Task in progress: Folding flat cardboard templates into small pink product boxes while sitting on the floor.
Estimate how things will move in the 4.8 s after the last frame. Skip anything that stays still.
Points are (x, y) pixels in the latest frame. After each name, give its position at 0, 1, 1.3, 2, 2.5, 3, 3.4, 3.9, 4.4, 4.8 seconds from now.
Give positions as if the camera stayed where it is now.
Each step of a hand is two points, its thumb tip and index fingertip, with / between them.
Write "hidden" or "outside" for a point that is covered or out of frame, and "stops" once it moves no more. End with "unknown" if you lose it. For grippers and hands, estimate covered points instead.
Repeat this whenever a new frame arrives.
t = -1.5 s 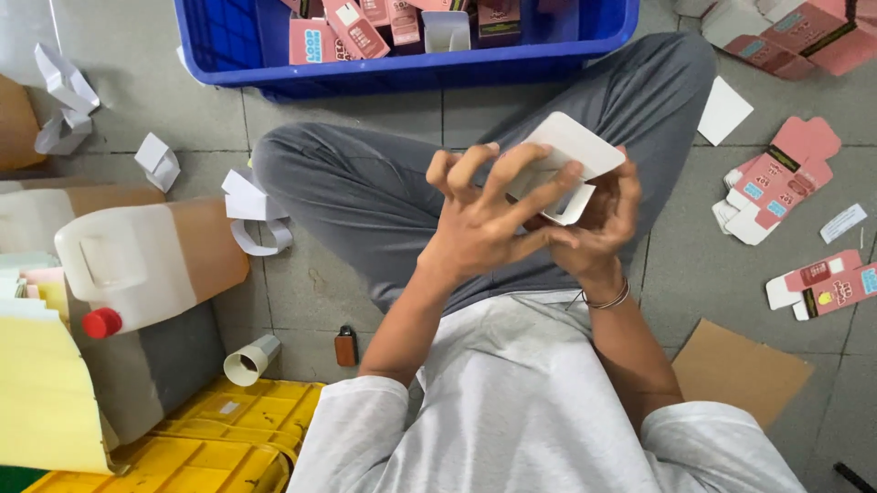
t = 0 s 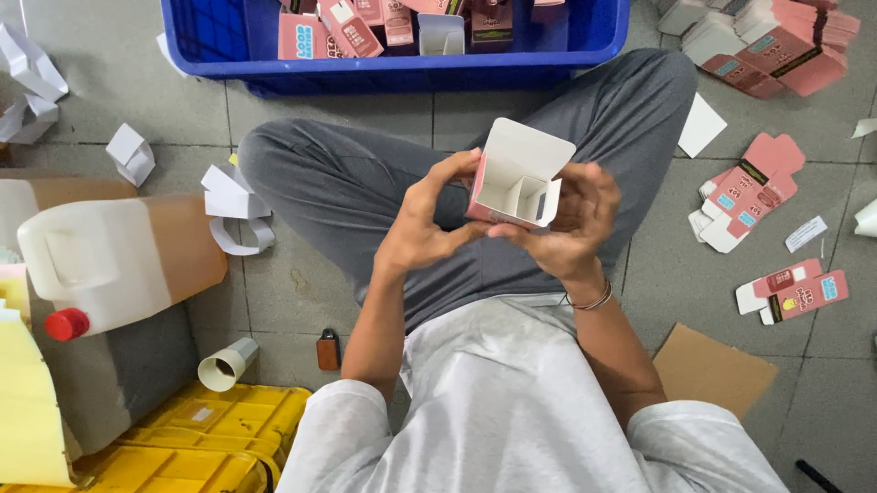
pink product box with white divider: (518, 181) (474, 140) hidden hidden hidden hidden hidden hidden hidden hidden
pink cardboard box template: (750, 190) (750, 190) (750, 190) (751, 200) (752, 197) (788, 182) (698, 187) (604, 220) (598, 223) (587, 227)
left hand: (499, 232)/(478, 148) (482, 204)/(439, 118) outside (542, 173)/(543, 146) (554, 195)/(555, 163) (560, 205)/(558, 174) (579, 211)/(581, 179) (599, 231)/(594, 152) (604, 252)/(588, 166) (598, 254)/(562, 188)
right hand: (494, 227)/(592, 161) (530, 218)/(596, 156) (579, 198)/(634, 154) (744, 179)/(798, 191) (710, 207)/(784, 209) (736, 188)/(833, 188) (678, 220)/(731, 148) (615, 247)/(605, 199) (601, 248)/(594, 183) (588, 256)/(588, 173)

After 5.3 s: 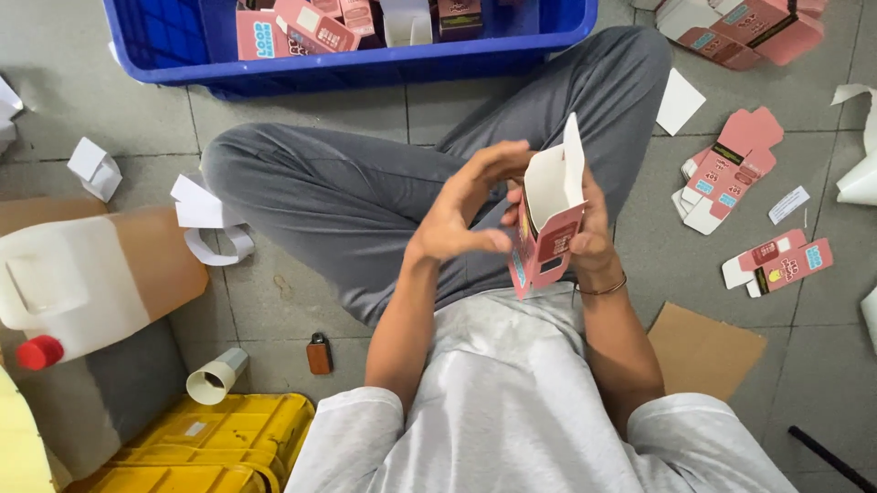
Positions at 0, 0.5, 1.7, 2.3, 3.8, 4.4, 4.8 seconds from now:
pink cardboard box template: (548, 219) (525, 211) (498, 192) (501, 207) (484, 210) (501, 223) (493, 231)
left hand: (512, 258)/(522, 145) (499, 218)/(497, 163) (494, 180)/(492, 149) (492, 188)/(496, 169) (488, 177)/(493, 163) (504, 180)/(511, 163) (496, 176)/(495, 165)
right hand: (574, 253)/(555, 163) (566, 226)/(544, 206) (506, 208)/(531, 165) (510, 220)/(536, 173) (490, 224)/(525, 154) (499, 225)/(526, 177) (475, 229)/(506, 156)

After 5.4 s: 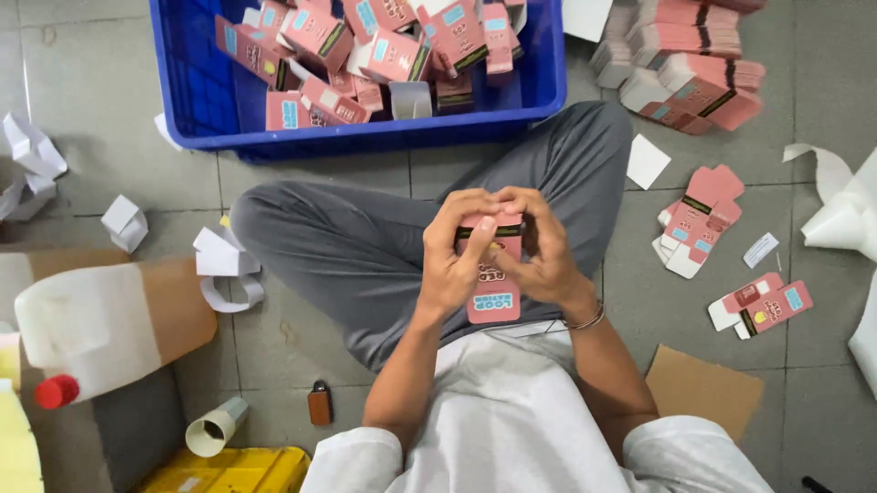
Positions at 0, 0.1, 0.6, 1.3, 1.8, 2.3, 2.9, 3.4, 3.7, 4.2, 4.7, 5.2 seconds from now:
pink cardboard box template: (493, 263) (497, 262) (501, 268) (509, 278) (511, 270) (513, 270) (502, 273) (532, 259) (554, 267) (580, 205) (597, 196) (591, 188)
pink cardboard box template: (700, 219) (700, 219) (700, 219) (700, 219) (700, 219) (700, 219) (700, 219) (700, 219) (700, 219) (710, 199) (704, 200) (708, 213)
left hand: (490, 218)/(497, 210) (487, 221)/(489, 203) (478, 216)/(481, 215) (489, 226)/(490, 224) (490, 237)/(496, 221) (480, 234)/(496, 228) (494, 225)/(494, 218) (497, 337)/(516, 238) (520, 279)/(532, 238) (562, 225)/(533, 195) (554, 218)/(531, 189) (555, 227)/(535, 197)
right hand: (482, 251)/(504, 212) (488, 248)/(513, 209) (484, 246)/(507, 214) (492, 247)/(511, 226) (496, 244)/(516, 222) (500, 240)/(518, 225) (502, 234)/(515, 218) (523, 222)/(509, 209) (544, 227)/(522, 219) (660, 200)/(722, 208) (662, 208)/(722, 209) (625, 152)/(672, 159)

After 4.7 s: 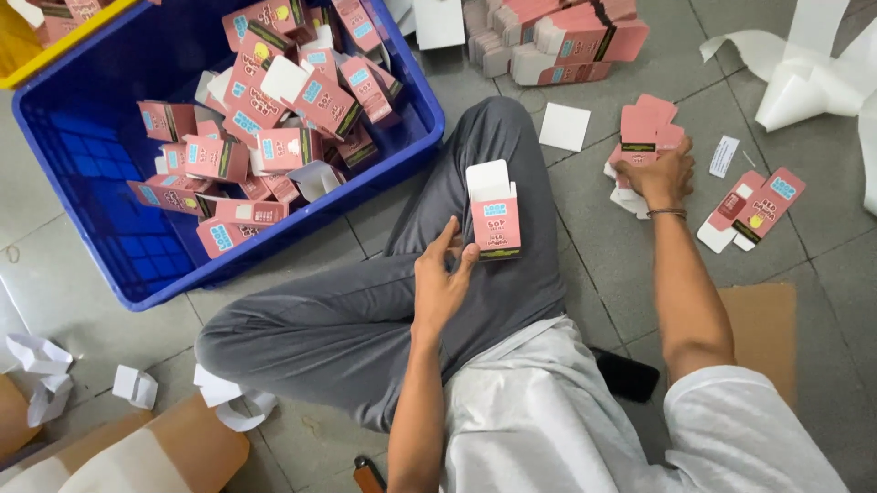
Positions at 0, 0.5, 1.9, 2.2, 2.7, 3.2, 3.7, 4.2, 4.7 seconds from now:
white cardboard insert: (565, 126) (573, 123) (464, 286) (460, 296) (460, 304) (452, 295) (438, 293) (439, 292) (435, 284)
left hand: (478, 243)/(454, 219) (481, 252)/(460, 226) (446, 269)/(454, 252) (441, 277)/(448, 261) (446, 297)/(458, 275) (467, 330)/(449, 264) (458, 318)/(430, 265) (455, 312)/(425, 267) (453, 302)/(429, 274)
right hand: (617, 163)/(679, 139) (560, 123)/(609, 110) (481, 259)/(469, 242) (470, 263)/(462, 255) (469, 271)/(463, 263) (470, 267)/(462, 252) (465, 308)/(452, 235) (460, 301)/(455, 246) (460, 270)/(471, 231)

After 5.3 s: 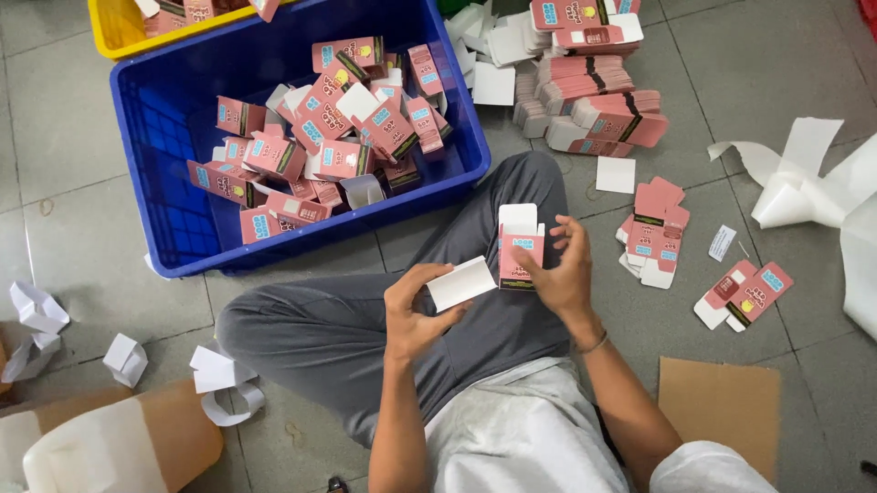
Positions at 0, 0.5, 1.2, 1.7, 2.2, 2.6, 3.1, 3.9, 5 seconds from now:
pink cardboard box template: (519, 249) (503, 255) (480, 273) (466, 271) (464, 272) (461, 272) (465, 277) (246, 134) hidden
pink cardboard box template: (655, 230) (655, 230) (655, 230) (655, 230) (655, 230) (655, 230) (655, 230) (649, 227) (574, 240)
left hand: (473, 300)/(452, 270) (460, 297)/(419, 273) (477, 305)/(478, 255) (491, 301)/(484, 284) (481, 308)/(481, 282) (481, 316)/(473, 286) (450, 327)/(431, 297) (372, 268)/(360, 256) (513, 298)/(502, 261)
right hand: (511, 250)/(560, 218) (480, 289)/(509, 252) (461, 300)/(484, 257) (454, 307)/(486, 258) (461, 306)/(492, 260) (459, 308)/(483, 267) (452, 323)/(471, 273) (625, 243)/(664, 235) (592, 266)/(548, 221)

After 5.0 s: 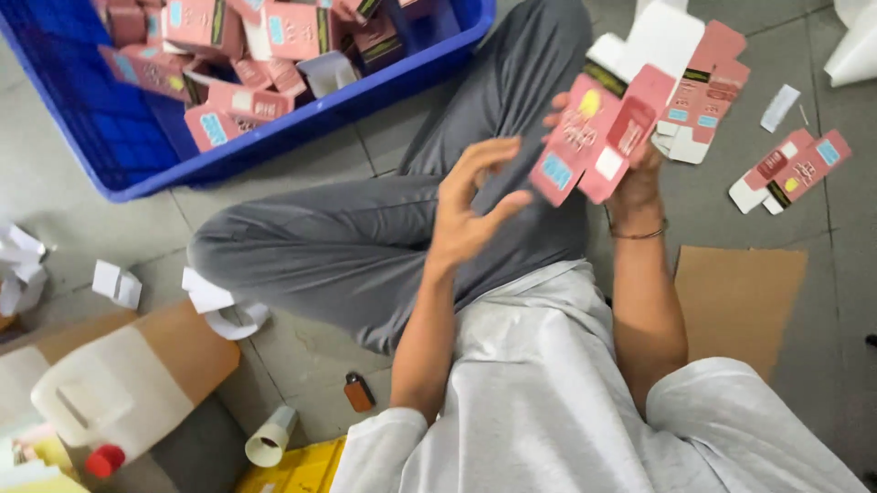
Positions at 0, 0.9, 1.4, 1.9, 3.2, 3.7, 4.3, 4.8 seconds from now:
pink cardboard box template: (614, 116) (513, 177) (513, 182) (463, 205) (454, 216) (433, 192) (449, 214) (437, 247)
left hand: (529, 201)/(517, 154) (519, 206)/(483, 148) (528, 214)/(487, 151) (489, 241)/(436, 184) (429, 241)/(411, 168) (431, 214)/(395, 164) (440, 221)/(433, 188) (420, 232)/(397, 193)
right hand: (636, 156)/(580, 87) (590, 232)/(557, 164) (555, 230)/(526, 150) (511, 250)/(469, 158) (494, 219)/(452, 181) (451, 230)/(458, 151) (469, 226)/(475, 187) (460, 241)/(480, 192)

